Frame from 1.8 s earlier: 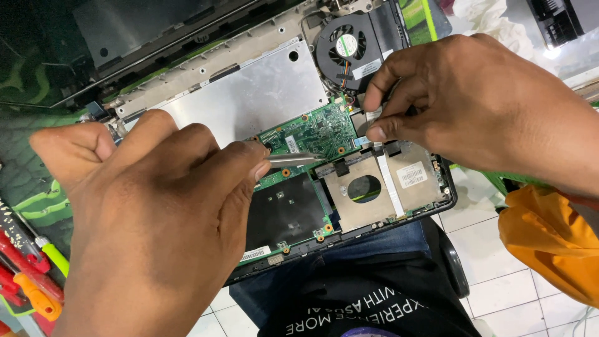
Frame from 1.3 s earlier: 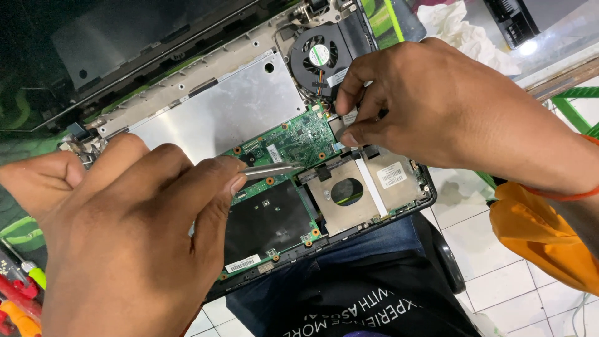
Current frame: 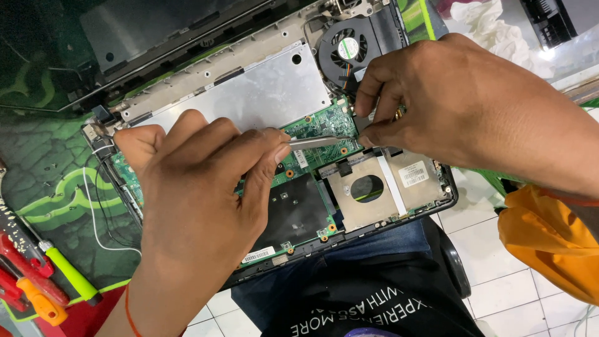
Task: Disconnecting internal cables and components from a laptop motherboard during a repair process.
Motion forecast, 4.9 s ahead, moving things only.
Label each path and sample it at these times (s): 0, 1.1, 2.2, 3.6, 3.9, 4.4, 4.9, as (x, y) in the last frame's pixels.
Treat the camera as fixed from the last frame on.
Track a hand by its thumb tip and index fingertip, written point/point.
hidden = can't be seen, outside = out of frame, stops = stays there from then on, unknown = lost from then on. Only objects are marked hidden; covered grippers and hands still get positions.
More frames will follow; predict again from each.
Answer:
silver curved tweezers: (301, 144) (201, 175) outside (74, 271) (84, 249) (101, 233) (98, 232)
white and black antenna wires: (96, 225) (96, 225) (96, 225) (96, 225) (96, 225) (96, 225) (114, 214)
short grey ribbon cable: (364, 124) (363, 121) (378, 126) stops
left hand: (271, 140)/(285, 152) (172, 193)/(174, 179) outside (87, 296)/(89, 291) (90, 270)/(98, 273) (99, 257)/(92, 245) (118, 242)/(123, 236)
right hand: (369, 140)/(367, 127) (367, 134)/(381, 110) (299, 236)/(291, 224) (232, 267)/(218, 235) (240, 254)/(220, 230) (236, 257)/(216, 229) (190, 207)/(155, 182)

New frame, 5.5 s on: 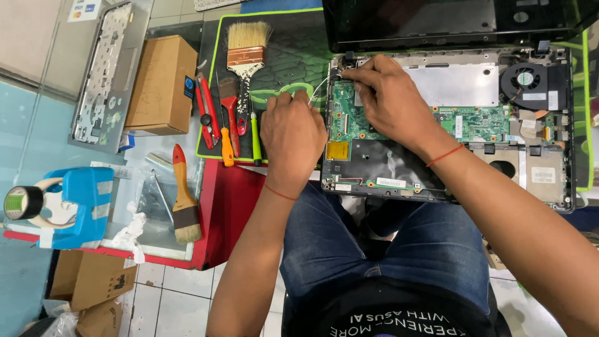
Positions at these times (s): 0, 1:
white and black antenna wires: (314, 94) (340, 90)
left hand: (310, 111)/(307, 108) (323, 96)/(332, 101)

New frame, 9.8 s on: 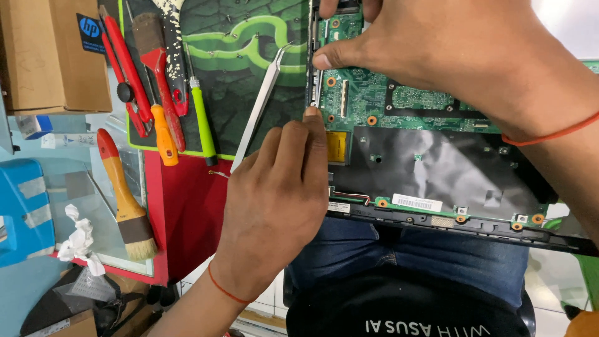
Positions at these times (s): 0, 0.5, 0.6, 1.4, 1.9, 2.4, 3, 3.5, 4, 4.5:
white and black antenna wires: (317, 98) (320, 105) (320, 104) (325, 104) (322, 105) (320, 109) (320, 112) (322, 110) (322, 109) (317, 112)
left hand: (313, 133)/(310, 112) (313, 130)/(314, 120) (315, 126)/(316, 122) (319, 133)/(308, 156) (300, 136)/(322, 118) (301, 144)/(325, 120) (306, 157)/(318, 122) (306, 139)/(318, 119) (303, 147)/(321, 119) (304, 145)/(324, 123)
right hand: (313, 66)/(336, 18) (320, 89)/(341, 19) (323, 87)/(341, 18) (339, 97)/(340, 25) (335, 92)/(358, 49) (342, 102)/(352, 50) (321, 93)/(346, 30) (338, 91)/(384, 68) (332, 94)/(372, 76) (327, 96)/(353, 59)

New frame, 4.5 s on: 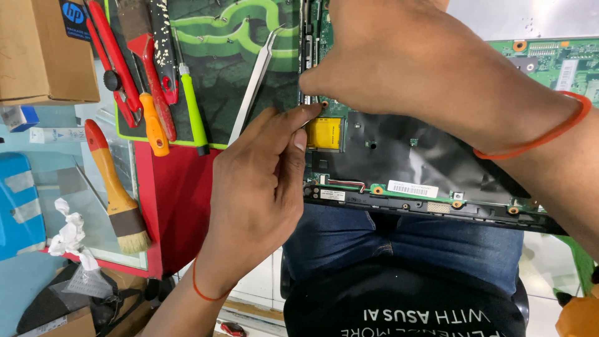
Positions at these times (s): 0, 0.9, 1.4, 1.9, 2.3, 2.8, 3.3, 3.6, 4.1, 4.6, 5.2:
white and black antenna wires: (311, 99) (319, 119) (324, 120) (330, 119) (326, 112) (333, 119) (346, 125) (344, 121) (358, 110) (367, 122) (372, 136)
left hand: (297, 134)/(317, 111) (311, 156)/(313, 134) (319, 143)/(316, 134) (329, 138)/(334, 129) (357, 164)/(344, 125) (360, 195)/(368, 156) (323, 104)/(301, 109) (314, 101)/(295, 114) (333, 106)/(308, 112) (328, 108)/(324, 120) (355, 106)/(331, 110)
right hand: (320, 83)/(347, 44) (319, 103)/(328, 12) (321, 104)/(361, 42) (323, 106)/(365, 52) (344, 107)/(367, 78) (359, 127)/(378, 136) (381, 129)/(386, 145) (374, 133)/(384, 140) (390, 115)/(403, 119) (390, 132)/(400, 123) (392, 154)/(395, 143)

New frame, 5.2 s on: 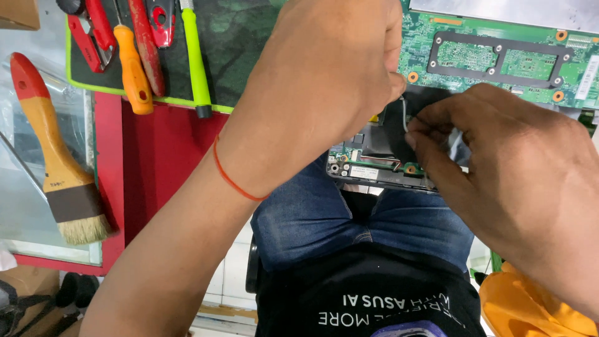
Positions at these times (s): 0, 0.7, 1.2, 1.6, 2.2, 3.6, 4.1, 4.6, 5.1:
white and black antenna wires: (404, 114) (406, 116) (406, 121) (405, 124) (407, 122) (411, 133) (421, 117) (432, 124) (438, 107)
left hand: (389, 79)/(373, 79) (403, 49)/(370, 71) (403, 83)/(379, 75) (408, 94)/(379, 76) (391, 81)/(376, 79) (406, 112)/(380, 74) stops
right hand: (421, 135)/(423, 125) (421, 133)/(415, 121) (436, 153)/(450, 109) (422, 142)/(428, 136) (437, 115)/(435, 111) (435, 127)/(459, 104) (435, 119)/(445, 131) (458, 138)/(467, 129) (483, 97)/(475, 81)

